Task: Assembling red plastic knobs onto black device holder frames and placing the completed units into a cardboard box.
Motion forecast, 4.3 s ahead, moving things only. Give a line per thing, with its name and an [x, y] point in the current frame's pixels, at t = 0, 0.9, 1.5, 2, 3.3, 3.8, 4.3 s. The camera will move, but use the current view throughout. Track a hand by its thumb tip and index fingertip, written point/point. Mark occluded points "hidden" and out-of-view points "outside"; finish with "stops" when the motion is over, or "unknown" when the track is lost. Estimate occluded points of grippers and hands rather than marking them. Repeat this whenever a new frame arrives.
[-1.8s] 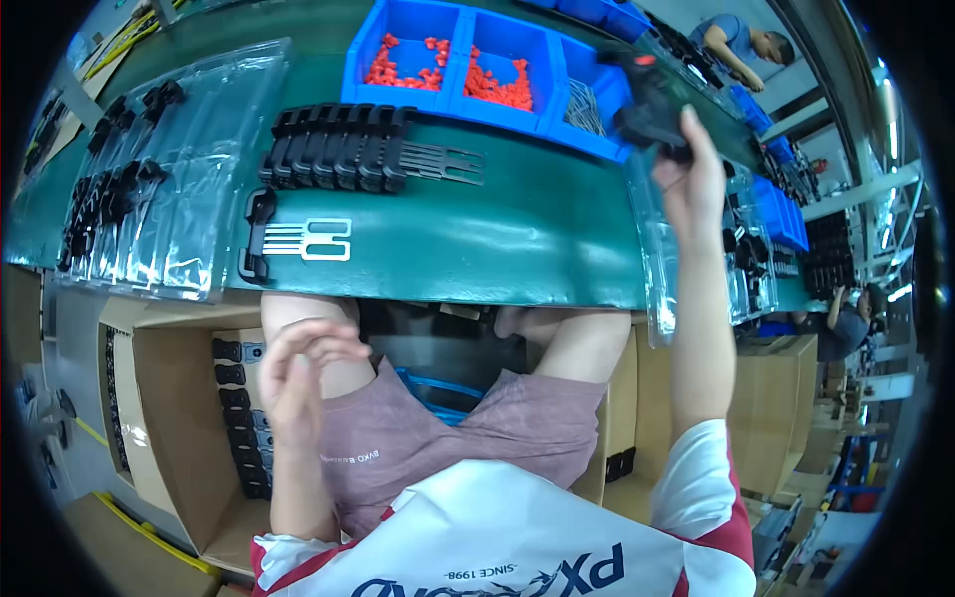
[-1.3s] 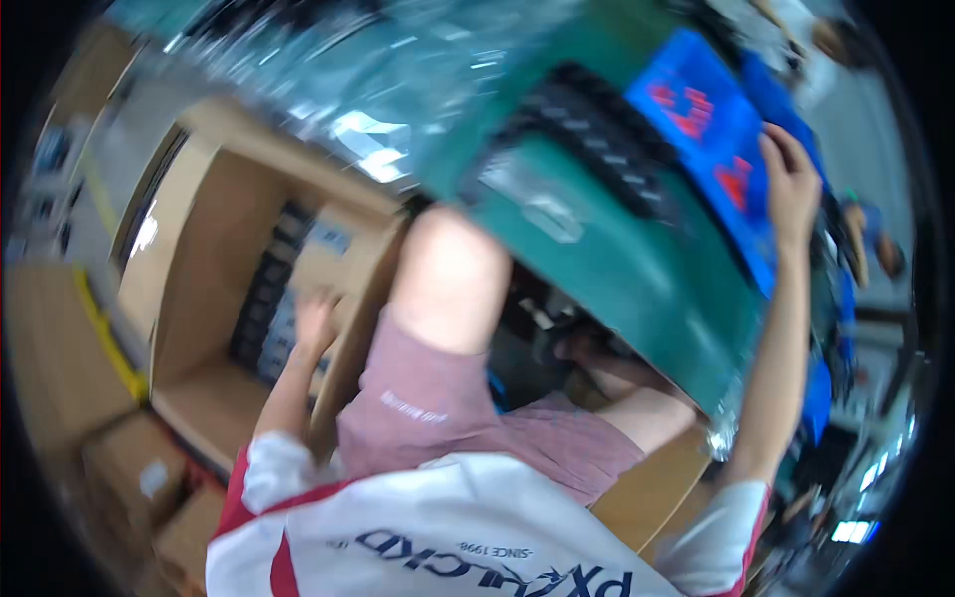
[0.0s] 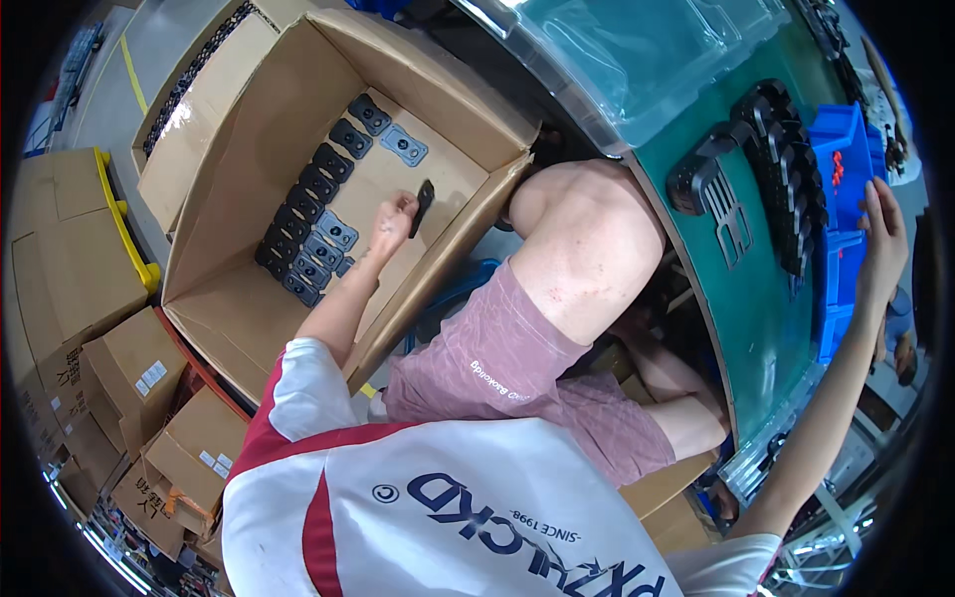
black holder base plate: [422, 207] [692, 418] [725, 474] [728, 462] [729, 461] [729, 454] [720, 435]
red release button: hidden [696, 385] [715, 413] [726, 431] [722, 416] [722, 410] [721, 406]
left hand: [413, 207]/[417, 205] [679, 390]/[687, 367] [692, 474]/[723, 424] [706, 453]/[726, 412] [717, 410]/[717, 396] [716, 405]/[714, 386] [707, 424]/[715, 379]
right hand: [873, 197]/[872, 186] [682, 394]/[725, 376] [705, 449]/[730, 428] [776, 462]/[778, 463] [757, 451]/[780, 410] [744, 435]/[762, 407] [736, 447]/[762, 386]

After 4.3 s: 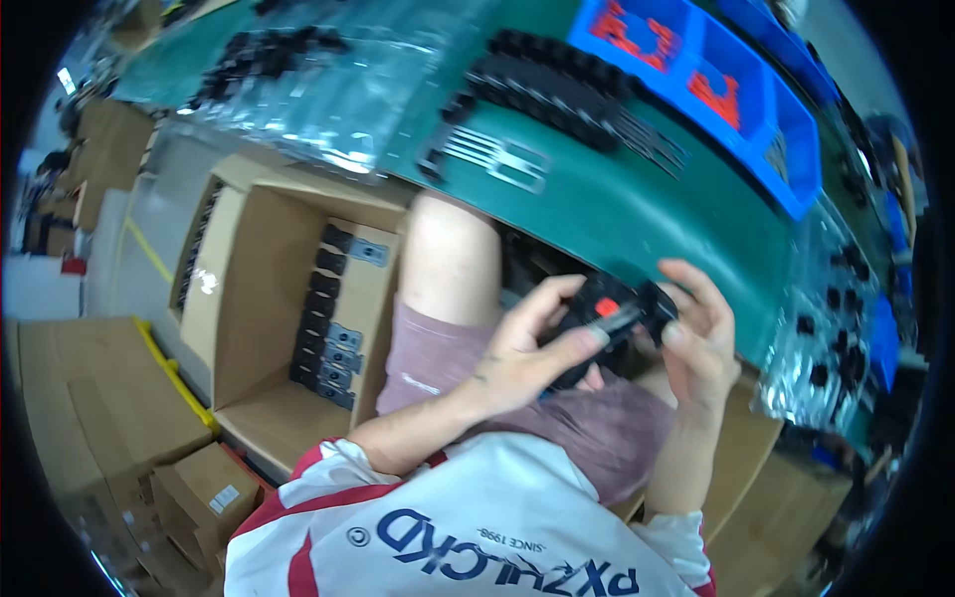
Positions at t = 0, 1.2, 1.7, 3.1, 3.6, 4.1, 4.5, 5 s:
black holder base plate: [588, 328] [453, 107] [603, 314] [522, 341] [413, 282] [534, 266] [559, 274] [567, 273]
red release button: [606, 307] [455, 52] [630, 288] [548, 320] [403, 240] [535, 205] [566, 220] [570, 222]
black corner clamp with metal rack: [642, 310] [514, 35] [678, 305] [587, 344] [429, 208] [576, 173] [611, 189] [614, 190]
second black corner clamp with metal rack: hidden hidden [764, 255] [532, 292] [367, 224] [499, 169] [530, 178] [527, 181]
wide black clamp with slotted metal plate: [475, 149] [475, 149] [475, 149] [475, 149] [506, 175] [547, 312] [556, 303] [562, 310]
left hand: [584, 329]/[589, 288] [461, 90]/[466, 63] [612, 314]/[616, 284] [527, 328]/[536, 325] [393, 262]/[409, 255] [518, 229]/[528, 242] [525, 241]/[548, 232] [548, 319]/[563, 258]
right hand: [661, 341]/[660, 264] [634, 277]/[655, 229] [783, 276]/[789, 234] [547, 299]/[534, 241] [495, 229]/[494, 202] [573, 371]/[575, 368] [580, 368]/[580, 366] [590, 383]/[595, 372]

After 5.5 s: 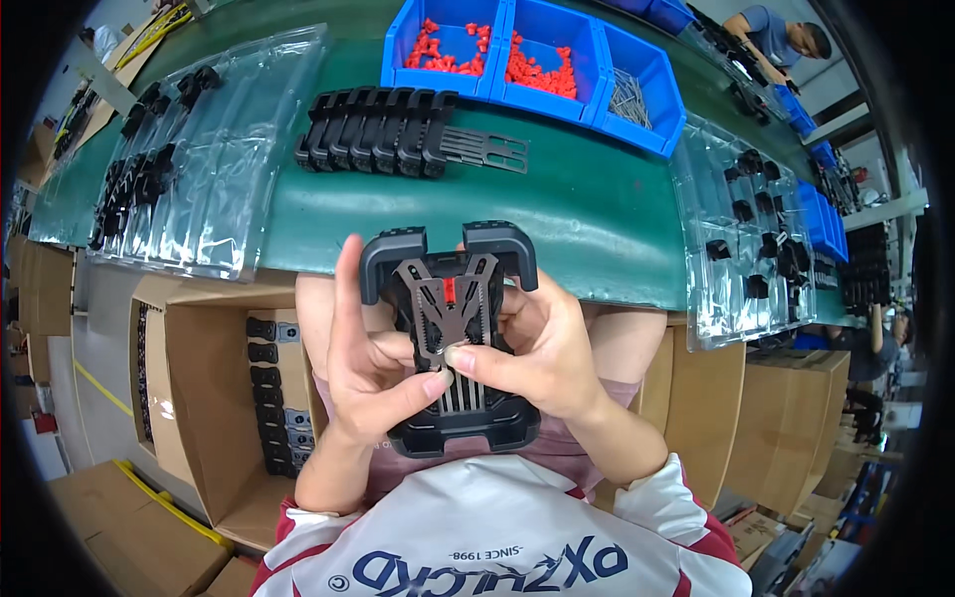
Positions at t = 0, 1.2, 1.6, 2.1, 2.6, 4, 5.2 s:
black holder base plate: [455, 343] [403, 338] [420, 331] [462, 337] [484, 346] [465, 342] [437, 335]
red release button: [449, 290] [397, 289] [413, 282] [456, 290] [484, 299] [461, 296] [430, 287]
black corner clamp with metal rack: [497, 254] [435, 241] [452, 235] [496, 245] [514, 262] [501, 249] [466, 240]
second black corner clamp with metal rack: [394, 260] [350, 258] [365, 248] [412, 251] [445, 259] [416, 256] [383, 249]
wide black clamp with slotted metal plate: [460, 381] [419, 374] [436, 370] [475, 377] [498, 393] [482, 384] [449, 376]
small red gear knob: hidden hidden hidden [572, 235] [467, 349] [448, 348] [420, 338]
left hand: [441, 377]/[371, 249] [389, 376]/[309, 265] [402, 373]/[323, 257] [444, 383]/[374, 256] [465, 394]/[406, 264] [450, 394]/[386, 266] [415, 372]/[347, 262]
right hand: [458, 357]/[462, 263] [530, 63]/[530, 60] [558, 46]/[552, 42] [566, 251]/[556, 223] [485, 350]/[481, 336] [587, 66]/[590, 40] [525, 303]/[526, 260]

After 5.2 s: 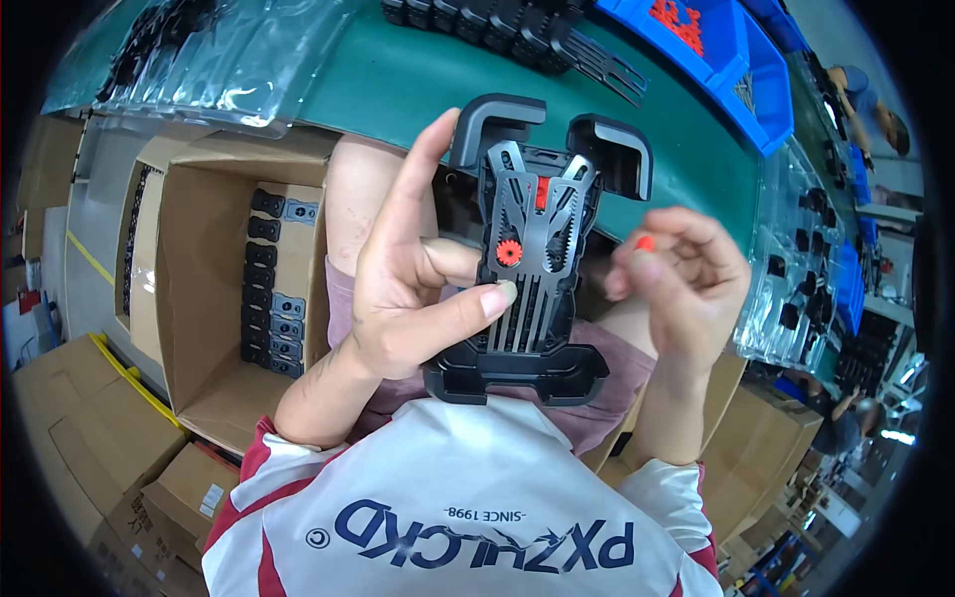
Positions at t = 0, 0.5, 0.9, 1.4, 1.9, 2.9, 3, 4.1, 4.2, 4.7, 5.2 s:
black holder base plate: [533, 254] [550, 277] [551, 286] [555, 286] [558, 288] [548, 271] [533, 258] [528, 237] [532, 234] [535, 241] [543, 245]
red release button: [542, 193] [563, 224] [561, 229] [566, 233] [569, 234] [556, 215] [538, 201] [528, 175] [535, 169] [539, 176] [547, 181]
black corner clamp with metal rack: [607, 154] [632, 192] [631, 198] [632, 204] [634, 204] [620, 188] [602, 170] [589, 132] [594, 128] [600, 134] [610, 141]
second black corner clamp with metal rack: [495, 127] [519, 159] [510, 167] [519, 175] [527, 181] [501, 162] [480, 146] [476, 121] [483, 112] [481, 115] [496, 122]
wide black clamp with slotted metal plate: [524, 307] [541, 331] [542, 339] [548, 341] [553, 340] [545, 324] [531, 316] [527, 290] [532, 285] [532, 295] [539, 299]
small red gear knob: [509, 252] [527, 281] [528, 288] [533, 291] [537, 292] [526, 274] [507, 261] [503, 235] [510, 229] [511, 236] [522, 242]
second small red gear knob: [645, 243] [578, 290] [578, 295] [581, 296] [579, 293] [569, 278] [554, 266] [550, 235] [555, 229] [558, 238] [566, 242]
thin metal coil spring: hidden hidden hidden hidden hidden hidden hidden [757, 102] [700, 192] [610, 239] hidden
left hand: [493, 294]/[433, 131] [513, 315]/[450, 149] [509, 325]/[443, 149] [513, 330]/[455, 158] [517, 333]/[458, 160] [509, 299]/[431, 132] [497, 300]/[421, 131] [491, 277]/[412, 126] [498, 267]/[420, 116] [502, 272]/[431, 119] [507, 284]/[430, 124]
right hand: [642, 249]/[656, 203] [574, 310]/[583, 282] [576, 316]/[595, 287] [568, 316]/[593, 289] [579, 312]/[604, 301] [613, 270]/[619, 263] [720, 151]/[714, 138] [783, 132]/[771, 104] [746, 199]/[735, 168] [624, 243]/[619, 205] [629, 243]/[621, 197]

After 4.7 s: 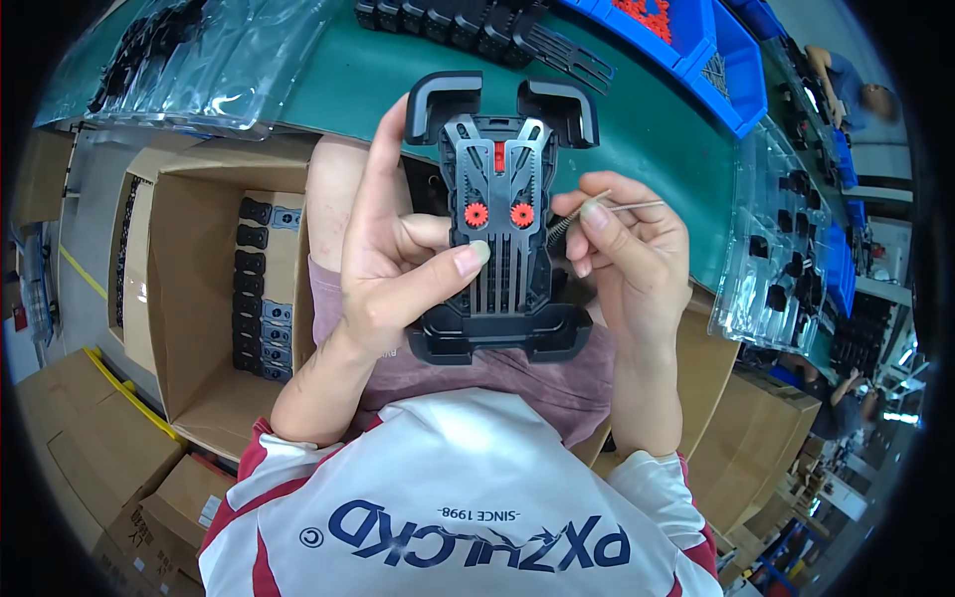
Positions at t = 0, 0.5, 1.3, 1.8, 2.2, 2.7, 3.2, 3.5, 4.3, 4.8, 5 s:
black holder base plate: [500, 219] [507, 222] [494, 224] [508, 205] [508, 208] [509, 205] [506, 208] [518, 235] [523, 217] [524, 219] [534, 222]
red release button: [500, 157] [507, 160] [494, 164] [511, 147] [514, 150] [513, 149] [507, 148] [521, 167] [531, 156] [529, 158] [539, 167]
black corner clamp with metal rack: [557, 112] [566, 117] [551, 122] [562, 108] [567, 113] [569, 109] [566, 106] [586, 125] [586, 120] [588, 121] [596, 127]
second black corner clamp with metal rack: [442, 103] [456, 108] [440, 118] [469, 98] [475, 110] [475, 111] [455, 103] [462, 108] [492, 107] [490, 117] [496, 114]
wide black clamp with slotted metal plate: [500, 272] [506, 274] [498, 274] [510, 256] [508, 257] [507, 257] [514, 254] [517, 287] [523, 263] [526, 263] [539, 269]
small red gear knob: [476, 215] [486, 220] [474, 222] [490, 202] [495, 208] [495, 207] [488, 208] [494, 228] [510, 214] [510, 216] [519, 218]
second small red gear knob: [522, 215] [529, 218] [517, 220] [529, 199] [531, 201] [532, 198] [530, 202] [542, 230] [548, 209] [548, 208] [558, 215]
thin metal coil spring: [576, 215] hidden hidden [581, 256] [526, 259] [512, 245] [508, 255] [509, 284] [525, 260] [525, 260] [534, 265]
second thin metal coil spring: [633, 206] hidden hidden hidden hidden hidden hidden hidden [552, 256] [536, 254] [549, 265]
left hand: [468, 250]/[398, 110] [474, 261]/[396, 115] [466, 259]/[382, 122] [480, 246]/[411, 106] [488, 244]/[416, 100] [492, 251]/[422, 107] [481, 249]/[389, 112] [481, 268]/[400, 115] [495, 255]/[429, 113] [501, 257]/[437, 123] [498, 256]/[452, 121]
right hand: [590, 217]/[583, 181] [597, 219]/[587, 176] [706, 147]/[683, 122] [558, 271]/[579, 216] [513, 274]/[533, 245] [508, 279]/[516, 256] [554, 251]/[577, 208] [566, 250]/[587, 189] [551, 282]/[561, 250] [556, 287]/[553, 246] [602, 291]/[617, 252]

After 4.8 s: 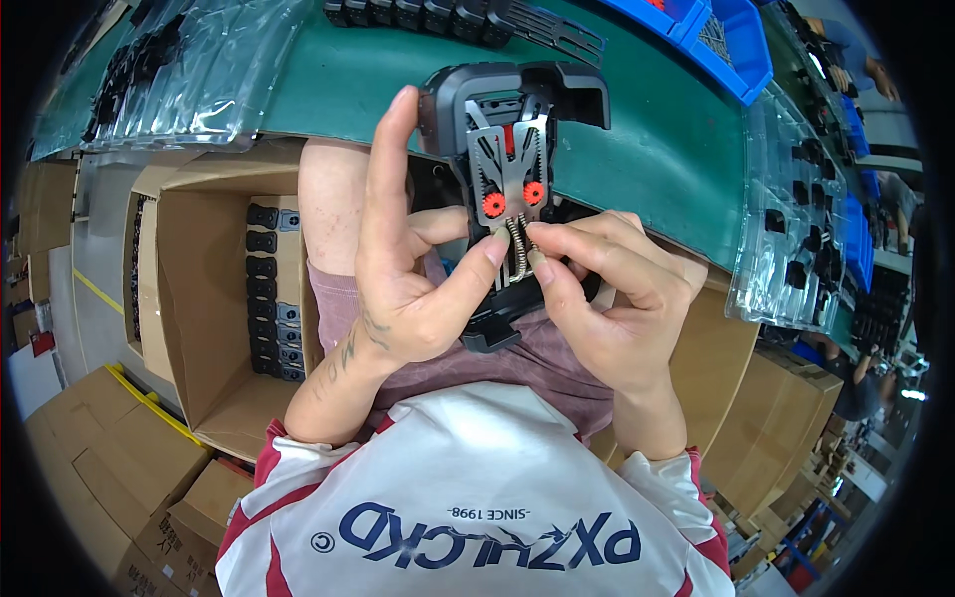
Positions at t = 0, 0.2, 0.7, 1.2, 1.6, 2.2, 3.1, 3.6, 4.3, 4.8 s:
black holder base plate: [509, 206] [523, 208] [595, 228] [638, 234] [632, 237] [525, 193] [483, 237] [516, 257] [505, 225] hidden
red release button: [509, 140] [524, 149] [612, 165] [664, 187] [656, 184] [490, 148] [468, 201] [484, 254] hidden hidden
black corner clamp with metal rack: [570, 94] [583, 101] [646, 126] [694, 150] [687, 142] [503, 85] [542, 180] [576, 248] [558, 186] [555, 175]
second black corner clamp with metal rack: [463, 101] [470, 97] [611, 115] [677, 168] [663, 167] [429, 147] [474, 304] [509, 363] [430, 192] [459, 159]
wide black clamp with slotted metal plate: [515, 254] [531, 259] [586, 267] [624, 265] [621, 267] [552, 229] [508, 245] [586, 173] [515, 300] [508, 343]
small red gear knob: [494, 204] [506, 206] [589, 207] [640, 226] [633, 227] [507, 200] hidden hidden hidden hidden
second small red gear knob: [534, 193] [549, 199] [606, 208] [648, 216] [645, 213] [532, 174] [516, 238] hidden hidden hidden
thin metal coil spring: [513, 251] [526, 254] [582, 260] [624, 263] [621, 265] [541, 229] hidden hidden hidden hidden
second thin metal coil spring: [525, 243] [542, 253] [589, 260] [627, 260] [625, 260] [553, 218] hidden hidden hidden hidden
black holder cover plate: hidden hidden hidden [566, 395] [624, 365] [730, 260] [629, 276] [579, 321] [507, 246] [512, 246]
left hand: [488, 248]/[408, 114] [487, 248]/[424, 110] [587, 242]/[576, 141] [639, 253]/[639, 206] [636, 253]/[632, 206] [523, 222]/[513, 183] [509, 266]/[509, 221] [518, 289]/[520, 217] [488, 258]/[470, 191] [496, 259]/[501, 200]
right hand: [551, 277]/[541, 234] [602, 278]/[614, 235] [616, 370]/[626, 371] [574, 387]/[585, 385] [633, 371]/[630, 366] [703, 292]/[744, 225] [538, 275]/[619, 189] [539, 272]/[574, 194] [553, 266]/[561, 240] [534, 272]/[557, 276]

